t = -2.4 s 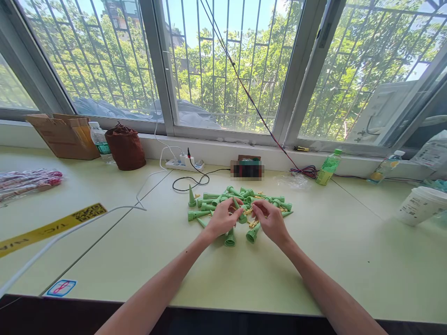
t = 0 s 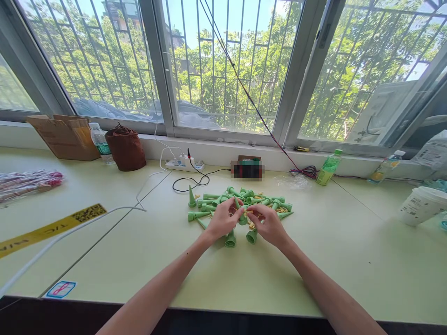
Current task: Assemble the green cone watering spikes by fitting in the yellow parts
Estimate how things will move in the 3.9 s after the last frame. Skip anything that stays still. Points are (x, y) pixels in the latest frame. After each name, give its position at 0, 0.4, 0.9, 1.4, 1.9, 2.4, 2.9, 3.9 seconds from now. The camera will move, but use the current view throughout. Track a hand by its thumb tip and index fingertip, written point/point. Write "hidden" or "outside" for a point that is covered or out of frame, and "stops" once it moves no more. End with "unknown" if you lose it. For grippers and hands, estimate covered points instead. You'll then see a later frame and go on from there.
right hand: (249, 213)/(245, 214) (249, 212)/(246, 213) (249, 212)/(246, 211) (249, 212)/(250, 219) (249, 214)/(246, 216) (249, 211)/(256, 224) (246, 215)/(246, 219) (248, 212)/(250, 220)

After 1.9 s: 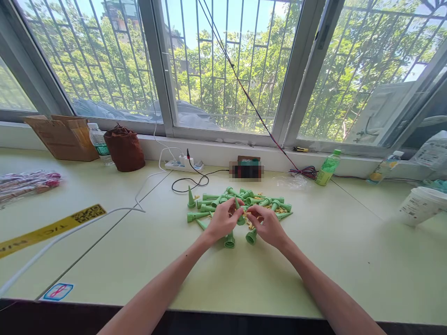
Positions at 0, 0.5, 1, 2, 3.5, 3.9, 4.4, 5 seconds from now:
right hand: (248, 214)/(246, 217) (248, 211)/(255, 225) (246, 215)/(246, 219) (248, 212)/(249, 221) (248, 217)/(251, 225) (246, 215)/(247, 219) (247, 216)/(251, 226) (246, 217)/(247, 222)

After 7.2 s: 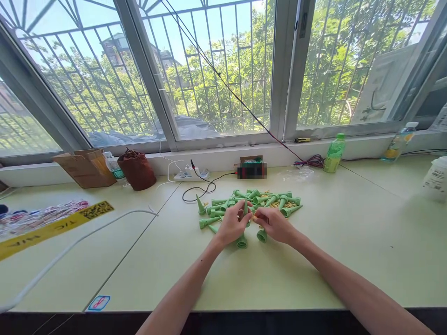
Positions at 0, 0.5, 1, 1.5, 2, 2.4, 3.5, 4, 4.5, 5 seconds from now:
green cone watering spike: (246, 211) (246, 211) (247, 211) (247, 209) (235, 205) (219, 191) (197, 191) (208, 189) (202, 188) (221, 180)
green cone watering spike: (201, 207) (201, 207) (201, 207) (201, 207) (201, 207) hidden hidden hidden (207, 204) (213, 201)
left hand: (252, 213)/(253, 209) (252, 214)/(253, 210) (253, 212)/(253, 208) (253, 210)/(252, 208) (246, 203)/(242, 203) (226, 190)/(225, 190) (203, 195)/(202, 198) (214, 194)/(212, 196) (207, 192)/(207, 193) (225, 184)/(225, 184)
right hand: (255, 219)/(260, 225) (255, 218)/(261, 225) (256, 216)/(262, 224) (255, 211)/(260, 220) (257, 208)/(266, 219) (256, 210)/(266, 220) stops

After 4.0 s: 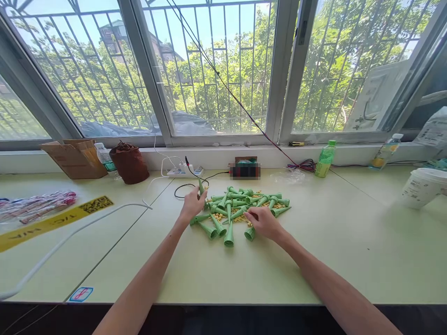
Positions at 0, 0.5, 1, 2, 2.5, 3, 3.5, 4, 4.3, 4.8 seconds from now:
green cone watering spike: (201, 187) (195, 186) (215, 179) (218, 183) stops
green cone watering spike: hidden (199, 202) (205, 199) (218, 191) stops
green cone watering spike: hidden hidden hidden hidden hidden hidden (232, 194) (235, 204) (237, 207) (239, 206)
left hand: (207, 192)/(205, 194) (200, 190)/(200, 191) (219, 183)/(218, 183) (233, 193)/(239, 191) (237, 196)/(241, 196) (234, 194)/(239, 196) (238, 192)/(238, 194) (238, 199)/(232, 208) (237, 198)/(231, 206) (242, 201)/(236, 207)
right hand: (245, 213)/(255, 222) (245, 212)/(255, 222) (245, 213)/(254, 223) (246, 213)/(255, 223) (246, 213)/(256, 221) (247, 213)/(257, 221) (247, 212)/(255, 221) (244, 213)/(244, 217) (240, 221)/(242, 216) (245, 214)/(240, 211)

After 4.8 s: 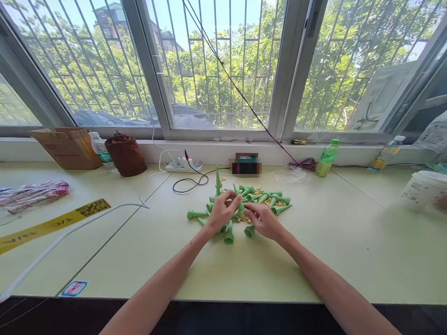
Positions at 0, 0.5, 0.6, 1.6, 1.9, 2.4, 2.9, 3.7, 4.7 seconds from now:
green cone watering spike: (239, 202) (230, 193) (230, 193) (230, 193) (231, 193) (232, 193) (233, 194) (232, 195) (235, 200)
small yellow plastic insert: hidden hidden hidden (249, 221) (251, 219) hidden hidden (244, 210) (243, 207)
left hand: (242, 197)/(236, 203) (236, 192)/(227, 201) (236, 192)/(227, 201) (236, 192)/(227, 201) (237, 193)/(228, 201) (239, 195)/(230, 202) stops
right hand: (244, 211)/(240, 207) (247, 216)/(241, 214) (246, 216)/(240, 214) (241, 221)/(236, 218) (245, 220)/(241, 216) (245, 223)/(240, 219) (246, 222)/(241, 223) (246, 211)/(243, 209) (246, 206)/(246, 203)

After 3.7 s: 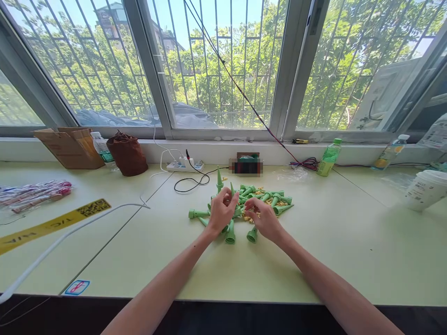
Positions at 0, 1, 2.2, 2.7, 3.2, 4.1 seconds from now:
green cone watering spike: (233, 195) (237, 200) (237, 200) (238, 200) (239, 201) (246, 202)
small yellow plastic insert: (246, 209) (245, 207) (244, 205) (245, 206) (246, 205) (256, 202)
left hand: (240, 195)/(231, 201) (243, 197)/(233, 204) (242, 199)/(232, 206) (244, 201)/(233, 207) (245, 202)/(237, 207) (250, 211)/(249, 202)
right hand: (248, 211)/(245, 208) (248, 206)/(248, 203) (246, 209)/(246, 206) (247, 209)/(246, 208) (250, 205)/(248, 209) (256, 197)/(256, 203)

